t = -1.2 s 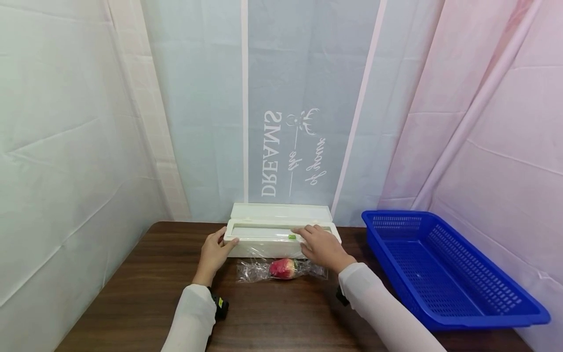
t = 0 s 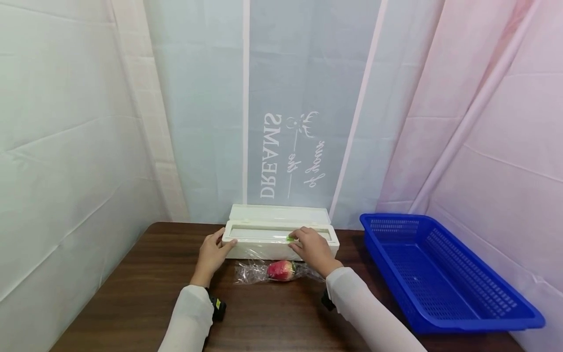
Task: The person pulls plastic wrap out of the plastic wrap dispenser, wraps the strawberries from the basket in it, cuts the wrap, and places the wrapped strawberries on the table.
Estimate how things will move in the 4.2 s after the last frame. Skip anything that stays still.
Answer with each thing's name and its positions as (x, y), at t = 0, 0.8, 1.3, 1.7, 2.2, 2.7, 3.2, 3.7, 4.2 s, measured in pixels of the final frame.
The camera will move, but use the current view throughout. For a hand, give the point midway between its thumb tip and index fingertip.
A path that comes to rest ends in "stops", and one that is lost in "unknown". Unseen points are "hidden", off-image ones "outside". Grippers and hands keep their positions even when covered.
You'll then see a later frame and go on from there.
green slide cutter of the wrap dispenser: (290, 239) (288, 238) (286, 237) (284, 238) (282, 238) (276, 237) stops
right hand: (293, 244) (291, 244) (291, 244) (289, 243) (288, 241) (285, 240) (287, 239) (277, 241) (277, 242)

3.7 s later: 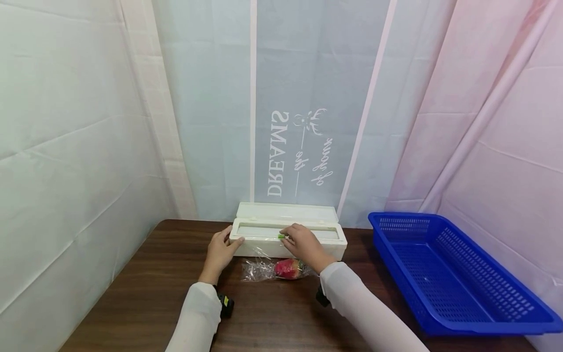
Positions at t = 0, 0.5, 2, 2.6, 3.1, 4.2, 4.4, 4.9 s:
green slide cutter of the wrap dispenser: (281, 237) (281, 236) (271, 235) (270, 236) (270, 236) (263, 235) stops
right hand: (284, 239) (284, 240) (277, 238) (277, 235) (275, 235) (266, 239) stops

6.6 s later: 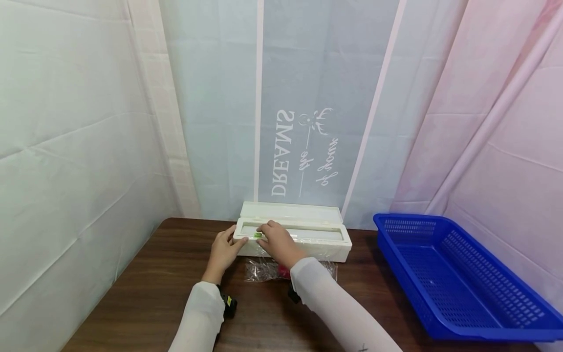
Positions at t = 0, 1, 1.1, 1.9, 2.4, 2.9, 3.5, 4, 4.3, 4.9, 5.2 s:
green slide cutter of the wrap dispenser: (258, 235) (249, 234) (249, 234) (249, 234) (246, 234) (240, 234) stops
left hand: (244, 232) (245, 232) (245, 232) (245, 233) (245, 232) (244, 232) (242, 232) (244, 231) (244, 225) (281, 250) (292, 267)
right hand: (260, 238) (256, 236) (255, 236) (252, 238) (252, 238) (248, 238) (248, 236) (267, 228) (283, 229) (299, 258) (298, 269)

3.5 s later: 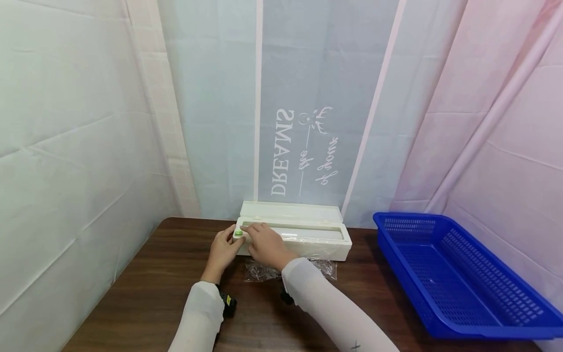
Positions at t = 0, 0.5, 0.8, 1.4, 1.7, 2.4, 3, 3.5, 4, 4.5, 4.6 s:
strawberry in clear plastic wrap: (287, 270) (287, 270) (287, 270) (287, 270) (293, 267) (294, 275) (295, 283) stops
left hand: (242, 232) (244, 230) (244, 224) (281, 249) (292, 266) (290, 279) (289, 285) (291, 289) (296, 283) stops
right hand: (248, 236) (267, 228) (283, 229) (299, 258) (298, 268) (298, 279) (299, 282) (301, 278) (300, 276) (306, 278) (307, 276)

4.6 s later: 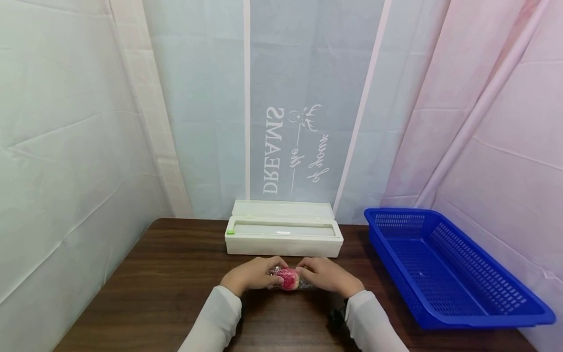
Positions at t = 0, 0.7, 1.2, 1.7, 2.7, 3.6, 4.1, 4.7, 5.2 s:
strawberry in clear plastic wrap: (289, 280) (286, 276) (285, 273) (284, 273) (285, 271) (286, 266) (285, 261) (286, 257) (283, 249)
left hand: (288, 279) (288, 277) (280, 271) (289, 279) (290, 277) (294, 271) (294, 266) (295, 263) (290, 252)
right hand: (299, 273) (291, 281) (290, 276) (289, 274) (291, 276) (299, 271) (296, 260) (300, 261) (302, 242)

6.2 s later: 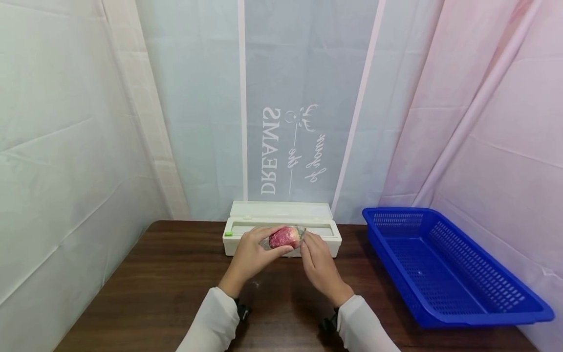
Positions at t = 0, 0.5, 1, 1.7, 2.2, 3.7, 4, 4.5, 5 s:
right hand: (301, 238) (293, 248) (283, 257) (313, 236) (309, 244) (297, 245) (298, 242) (298, 239) (300, 237)

